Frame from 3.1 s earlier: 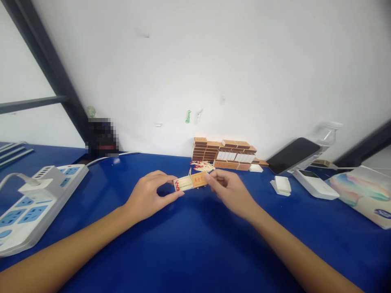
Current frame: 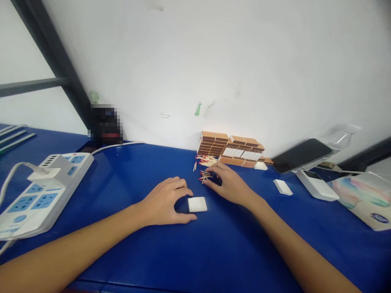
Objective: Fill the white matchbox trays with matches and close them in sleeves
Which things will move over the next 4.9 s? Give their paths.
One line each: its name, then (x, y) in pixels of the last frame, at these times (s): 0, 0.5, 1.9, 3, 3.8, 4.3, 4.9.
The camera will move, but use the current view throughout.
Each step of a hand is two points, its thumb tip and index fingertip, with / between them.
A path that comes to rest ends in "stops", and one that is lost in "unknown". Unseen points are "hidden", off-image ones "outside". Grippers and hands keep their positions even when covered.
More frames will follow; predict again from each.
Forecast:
bunch of red-tipped matches: (205, 176) (210, 178) (195, 198) (195, 204) (196, 205) (195, 201) (196, 200)
left hand: (196, 220)/(193, 199) (196, 212)/(193, 200) (195, 209)/(192, 199) (196, 209)/(193, 200) (195, 210)/(194, 200) (193, 214)/(191, 195) (193, 207)/(191, 198)
right hand: (206, 180)/(205, 174) (212, 178)/(215, 180) (204, 199)/(208, 207) (206, 197)/(205, 201) (205, 197)/(208, 202) (195, 205)/(202, 210) (203, 197)/(201, 201)

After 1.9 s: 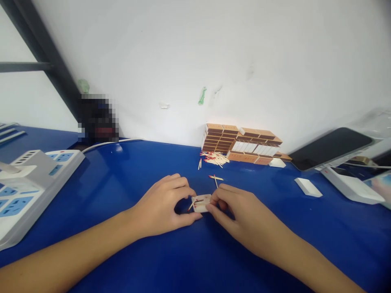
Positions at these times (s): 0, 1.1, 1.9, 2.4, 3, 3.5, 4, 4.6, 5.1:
white matchbox tray: (202, 203) (205, 206) (205, 207) (203, 205) (204, 204) (194, 177) (203, 199) stops
bunch of red-tipped matches: (200, 201) (201, 209) (202, 209) (201, 205) (202, 204) (193, 178) (203, 200) (201, 199) hidden
few red-tipped matches: (216, 179) (216, 179) (216, 179) (216, 179) (216, 179) (216, 179) (216, 180) (209, 185) (203, 202)
left hand: (201, 215)/(197, 202) (202, 215)/(199, 203) (201, 216)/(199, 203) (199, 221)/(195, 197) (199, 212)/(196, 201) (188, 185)/(186, 177) (196, 207)/(196, 196) (197, 208)/(195, 197) (197, 212)/(196, 198)
right hand: (211, 203)/(217, 212) (214, 200)/(213, 205) (213, 200)/(217, 206) (201, 210)/(210, 216) (211, 200)/(209, 204) (199, 208)/(203, 214) (219, 177)/(225, 178) (214, 186)/(218, 193) (201, 162)/(208, 168)

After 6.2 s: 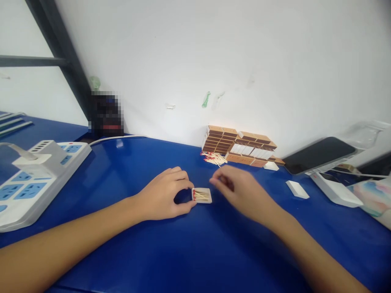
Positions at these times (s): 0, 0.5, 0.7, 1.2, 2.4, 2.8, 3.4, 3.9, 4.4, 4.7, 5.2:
small bunch of red-tipped matches: hidden (214, 161) (216, 164) (210, 181) (203, 196) (203, 195) hidden hidden hidden hidden hidden
pair of red-tipped matches: hidden hidden hidden hidden hidden hidden (214, 183) (216, 191) (214, 191) (217, 192) (213, 191)
right hand: (214, 180)/(216, 185) (215, 164)/(217, 167) (219, 164)/(222, 168) (212, 183)/(219, 190) (211, 196)/(207, 199) (209, 190)/(211, 194) (217, 185)/(221, 190) (221, 185)/(223, 195) (223, 185)/(211, 187) (222, 193)/(220, 192) (218, 187)/(220, 192)

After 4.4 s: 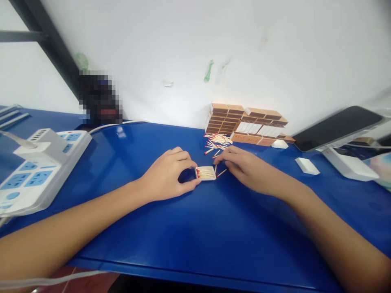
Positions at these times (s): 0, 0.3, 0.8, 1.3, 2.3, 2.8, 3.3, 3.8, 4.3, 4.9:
pair of red-tipped matches: (219, 171) (222, 172) (218, 171) (208, 159) (205, 174) hidden hidden hidden hidden hidden
red-tipped match: hidden hidden hidden hidden hidden (215, 157) (202, 172) hidden hidden hidden
red-tipped match: hidden hidden hidden hidden hidden hidden hidden (209, 157) (202, 167) hidden
right hand: (228, 164)/(215, 167) (227, 172)/(225, 171) (223, 167)/(225, 171) (212, 157)/(213, 161) (211, 173)/(211, 177) (221, 154)/(222, 158) (208, 171)/(207, 176) (210, 155)/(214, 158) (209, 165)/(208, 169) (229, 147)/(232, 151)

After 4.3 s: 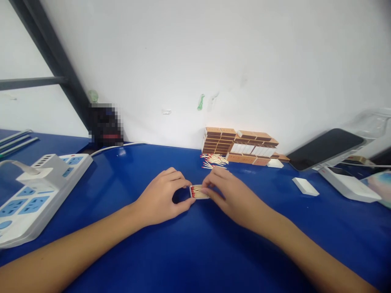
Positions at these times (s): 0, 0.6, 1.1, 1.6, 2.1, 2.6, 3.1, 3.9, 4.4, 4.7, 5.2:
white matchbox tray: (199, 192) (200, 194) (200, 193) (202, 195) (202, 196) (201, 195) (200, 193) (202, 196) (201, 197) (201, 198) (203, 200)
red-tipped match: hidden (223, 173) (221, 170) (202, 193) hidden hidden hidden hidden hidden hidden hidden
few red-tipped matches: hidden hidden hidden hidden (220, 169) (221, 171) (214, 180) (204, 189) (202, 194) (201, 195) (202, 198)
left hand: (195, 200)/(194, 191) (196, 201)/(195, 190) (196, 200)/(196, 190) (196, 202)/(198, 191) (196, 203)/(197, 192) (196, 202)/(196, 192) (195, 200)/(195, 190) (196, 204)/(197, 194) (196, 206)/(197, 196) stops
right hand: (205, 188)/(205, 192) (225, 169)/(229, 173) (221, 172)/(227, 178) (206, 194)/(209, 198) (224, 170)/(227, 171) (228, 170)/(229, 175) (222, 177)/(224, 182) (211, 191)/(213, 196) (210, 192)/(211, 198) (208, 192)/(207, 198) (206, 196)/(203, 199)

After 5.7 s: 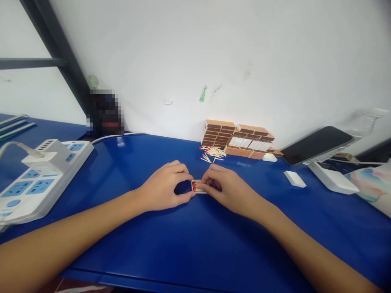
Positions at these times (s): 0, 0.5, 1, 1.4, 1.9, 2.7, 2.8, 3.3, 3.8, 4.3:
few red-tipped matches: hidden (206, 159) (206, 167) (207, 171) (199, 180) (199, 182) (199, 183) (200, 183) hidden hidden
right hand: (200, 185)/(204, 189) (206, 160)/(210, 160) (210, 166)/(212, 169) (212, 169)/(214, 174) (203, 179)/(204, 183) (206, 184)/(205, 186) (206, 184)/(205, 187) (202, 184)/(205, 186) (217, 169)/(221, 173) (211, 176)/(216, 180)

